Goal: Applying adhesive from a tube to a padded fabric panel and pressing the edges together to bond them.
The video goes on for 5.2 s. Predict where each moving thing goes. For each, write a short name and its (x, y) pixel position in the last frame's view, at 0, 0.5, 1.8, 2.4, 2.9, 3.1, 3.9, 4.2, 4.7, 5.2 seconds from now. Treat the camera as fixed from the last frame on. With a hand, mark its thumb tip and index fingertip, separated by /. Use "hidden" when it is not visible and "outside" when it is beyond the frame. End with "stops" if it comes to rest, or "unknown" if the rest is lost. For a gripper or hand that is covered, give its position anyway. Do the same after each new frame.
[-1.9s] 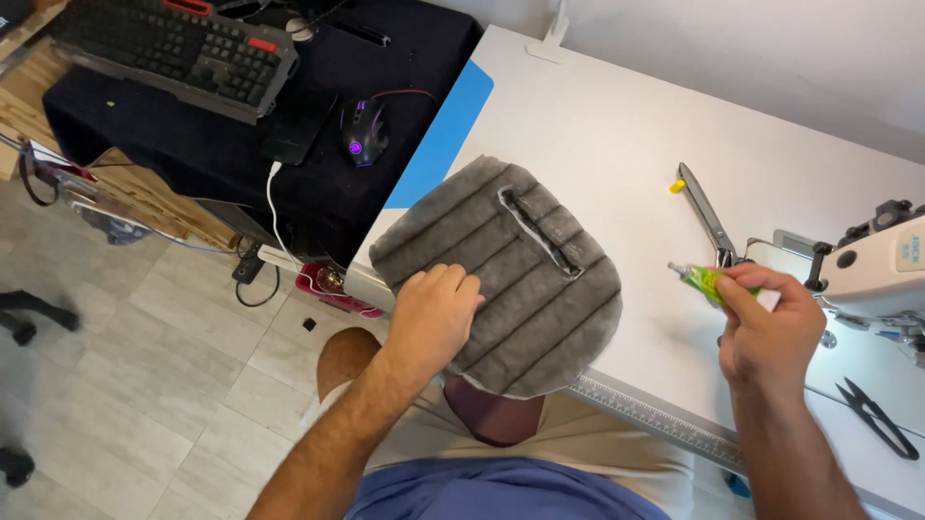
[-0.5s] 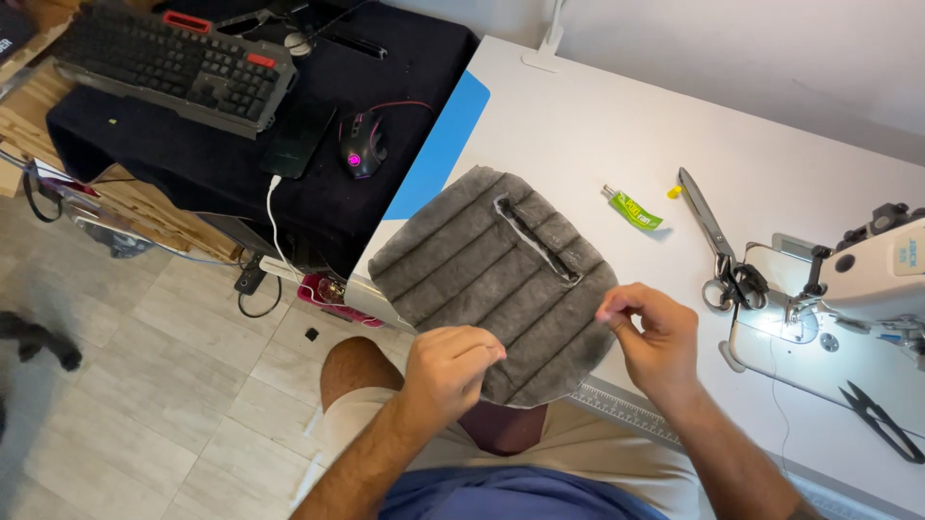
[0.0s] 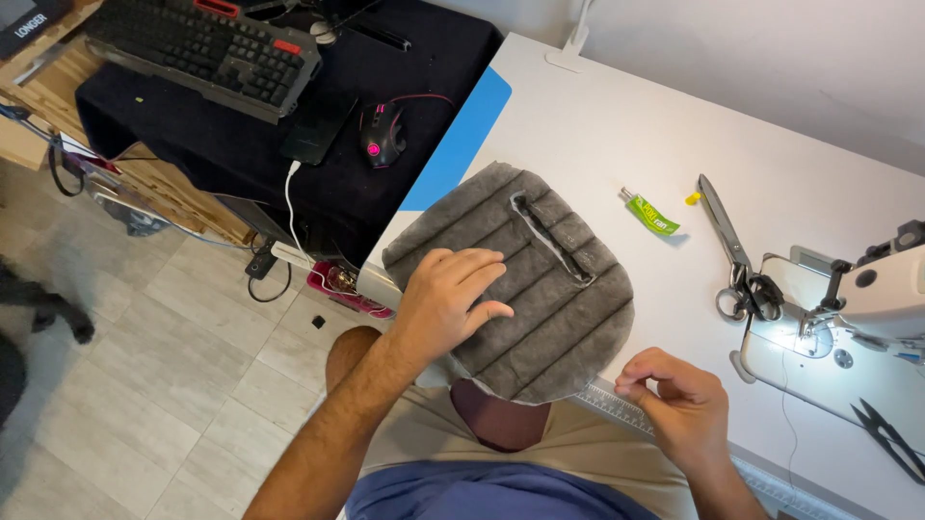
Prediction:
gray quilted fabric panel: (510, 283) (507, 280) (545, 323) stops
left hand: (516, 311)/(501, 271) (506, 307)/(490, 260) (510, 238)/(506, 243) (505, 232)/(500, 235) (505, 227)/(495, 234) (504, 228)/(494, 234) (506, 227)/(496, 234) (502, 231)/(494, 235) stops
right hand: (619, 386)/(625, 380) (622, 393)/(616, 401) (606, 276)/(609, 267) (605, 262)/(607, 263) (606, 270)/(610, 260) (601, 266)/(607, 261) (607, 248)/(611, 248) (606, 248)/(611, 253) (608, 251)/(611, 258) (609, 265)/(618, 273)

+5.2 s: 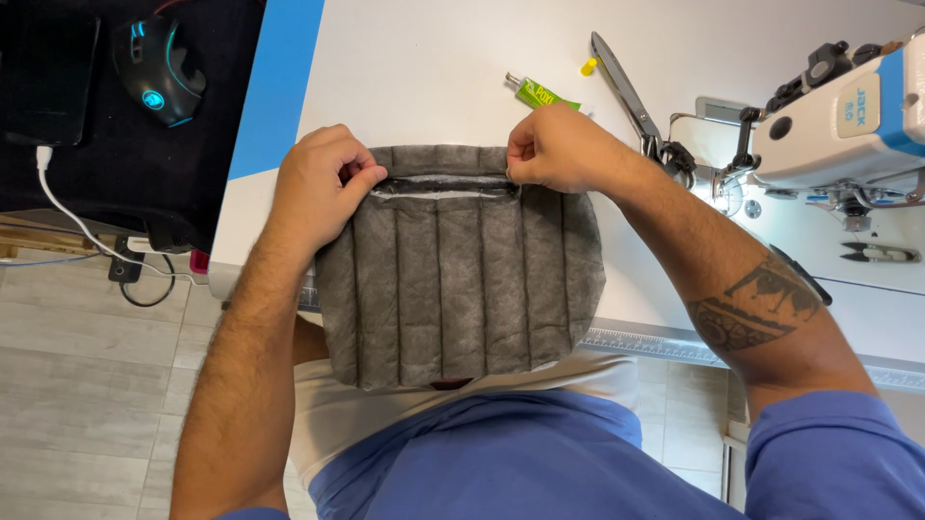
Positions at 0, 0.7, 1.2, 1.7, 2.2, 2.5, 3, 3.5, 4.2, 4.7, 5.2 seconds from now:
gray quilted fabric panel: (458, 266) (459, 268) (459, 267) (462, 264) (464, 264) (460, 260) (464, 259) (424, 260) (439, 248) stops
left hand: (379, 169)/(368, 177) (379, 169)/(365, 179) (380, 169)/(369, 179) (370, 163)/(365, 148) (424, 221)/(447, 195) (424, 216)/(439, 186) (346, 226)/(340, 191) (412, 196)/(445, 176) (506, 186)/(507, 189) (511, 189)/(504, 185) (505, 189)/(496, 194)
right hand: (513, 173)/(525, 179) (511, 182)/(523, 188) (514, 175)/(524, 183) (532, 170)/(531, 171) (494, 203)/(472, 186) (484, 204)/(468, 182) (573, 164)/(562, 147) (568, 328)/(563, 326) (539, 195)/(528, 201) (544, 204)/(543, 208) (555, 209)/(554, 206)

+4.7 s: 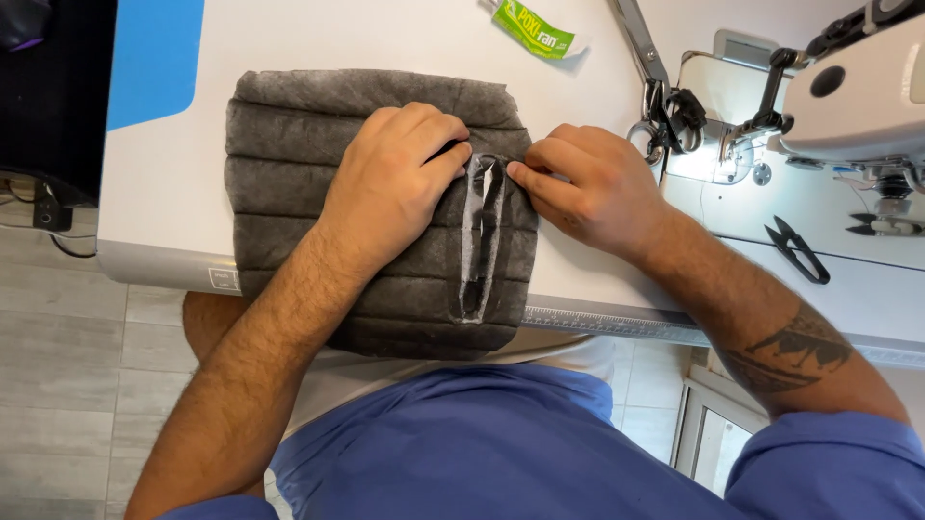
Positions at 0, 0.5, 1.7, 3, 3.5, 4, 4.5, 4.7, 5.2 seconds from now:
gray quilted fabric panel: (380, 214) (386, 218) (386, 217) (386, 213) (368, 198) (376, 186) (356, 174) (352, 172) (348, 179)
green glue tube: (532, 29) (532, 29) (532, 29) (532, 29) (532, 29) (532, 29) (532, 29) (532, 29) (552, 7)
left hand: (477, 151)/(469, 144) (471, 147)/(461, 153) (468, 140)/(465, 144) (468, 138)/(473, 141) (446, 106)/(450, 105) (414, 150)/(406, 146) (373, 179)/(396, 150) (363, 182)/(370, 146) (366, 191)/(374, 175)
right hand: (518, 169)/(516, 173) (531, 179)/(529, 174) (545, 143)/(543, 153) (517, 164)/(507, 155) (538, 152)/(534, 148) (530, 193)/(545, 196) (530, 175)/(534, 165) (554, 75)/(567, 45) (550, 15)/(548, 8)

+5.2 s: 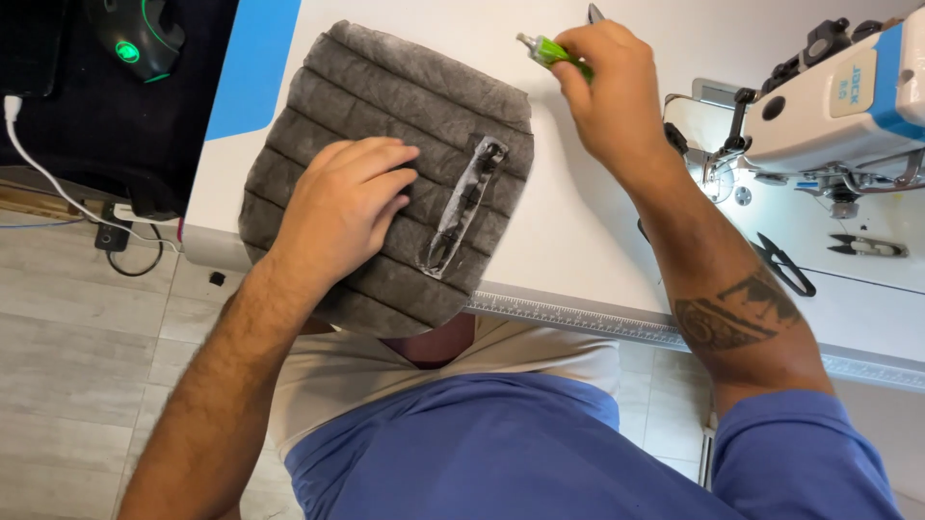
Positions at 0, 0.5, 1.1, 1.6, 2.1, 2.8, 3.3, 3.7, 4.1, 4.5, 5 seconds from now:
green glue tube: (556, 55) (591, 121) (562, 140) (569, 140) (579, 134) (580, 143) (585, 130) (583, 135) (579, 137) (547, 97) (496, 132)
left hand: (404, 190)/(411, 176) (454, 195)/(483, 138) (459, 143)/(469, 117) (479, 172)/(474, 157) (461, 138)/(447, 128) (458, 162)/(406, 191) (458, 154)/(439, 170) (476, 151)/(479, 153) (477, 161)/(492, 114) (486, 197)/(486, 88) (488, 202)/(448, 66)
right hand: (556, 61)/(554, 56) (588, 116)/(602, 109) (555, 131)/(552, 132) (562, 126)/(560, 133) (565, 126)/(568, 126) (557, 135)/(555, 128) (560, 129)/(561, 118) (545, 148)/(554, 128) (542, 153)/(550, 124) (522, 112)/(523, 104) (481, 131)/(483, 131)

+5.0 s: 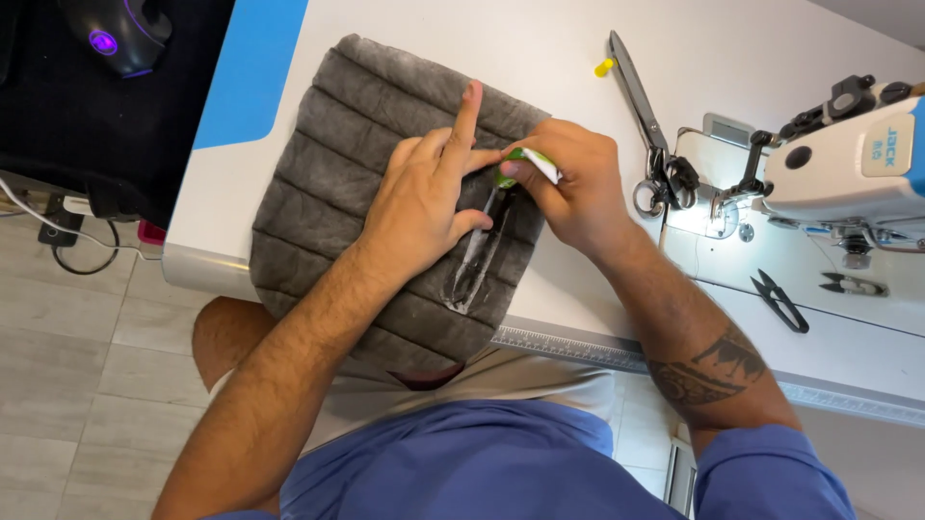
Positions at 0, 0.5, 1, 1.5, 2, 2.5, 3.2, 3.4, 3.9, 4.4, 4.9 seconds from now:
green glue tube: (522, 166) (512, 172) (518, 160) (508, 177) (499, 196) (588, 120) (563, 133) (550, 145) (503, 202) (491, 217) (503, 221)
left hand: (497, 228)/(472, 92) (500, 234)/(469, 90) (499, 235)/(467, 90) (499, 243)/(468, 93) (498, 250)/(469, 90) (496, 216)/(475, 92) (460, 318)/(450, 277) (491, 351)/(468, 275) stops
right hand: (502, 162)/(503, 161) (487, 167)/(493, 166) (493, 153)/(495, 158) (482, 174)/(490, 178) (477, 196)/(481, 190) (576, 109)/(562, 110) (536, 146)/(538, 127) (524, 157)/(528, 145) (478, 201)/(483, 194) (477, 220)/(472, 207) (475, 225)/(478, 212)

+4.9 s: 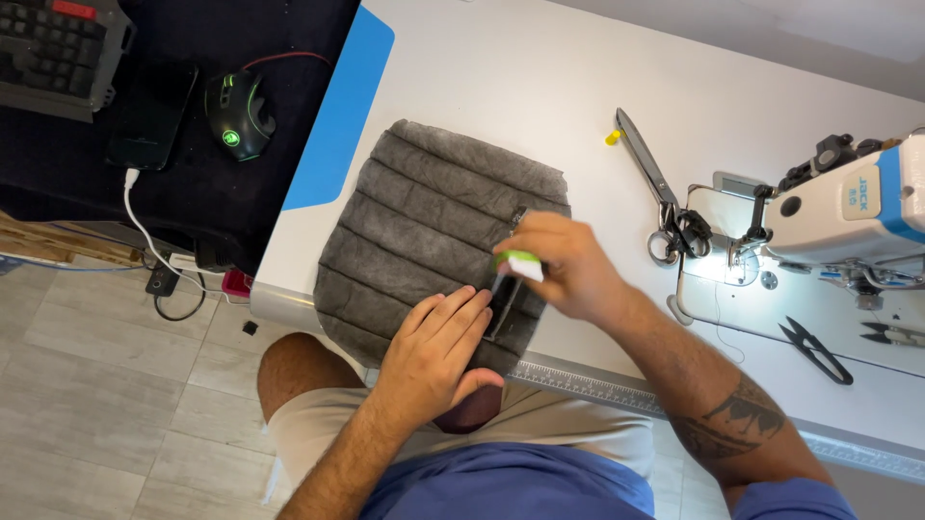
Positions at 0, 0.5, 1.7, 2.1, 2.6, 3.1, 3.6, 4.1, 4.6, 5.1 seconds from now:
green glue tube: (519, 264) (527, 245) (521, 245) (522, 243) (521, 217) (528, 200) (505, 263) (498, 285) (503, 295) (505, 306)
left hand: (511, 384)/(491, 311) (516, 383)/(495, 311) (518, 401)/(486, 307) (520, 401)/(484, 310) (516, 403)/(484, 312) (515, 401)/(484, 314) (514, 402)/(482, 322) (506, 405)/(480, 324) (499, 381)/(469, 330) (498, 379)/(469, 329)
right hand: (495, 268)/(498, 257) (509, 248)/(506, 243) (500, 243)/(501, 242) (497, 249)/(501, 244) (501, 219)/(508, 220) (507, 200)/(516, 201) (487, 261)/(491, 261) (479, 281)/(481, 276) (484, 293)/(486, 289) (481, 308)/(486, 301)

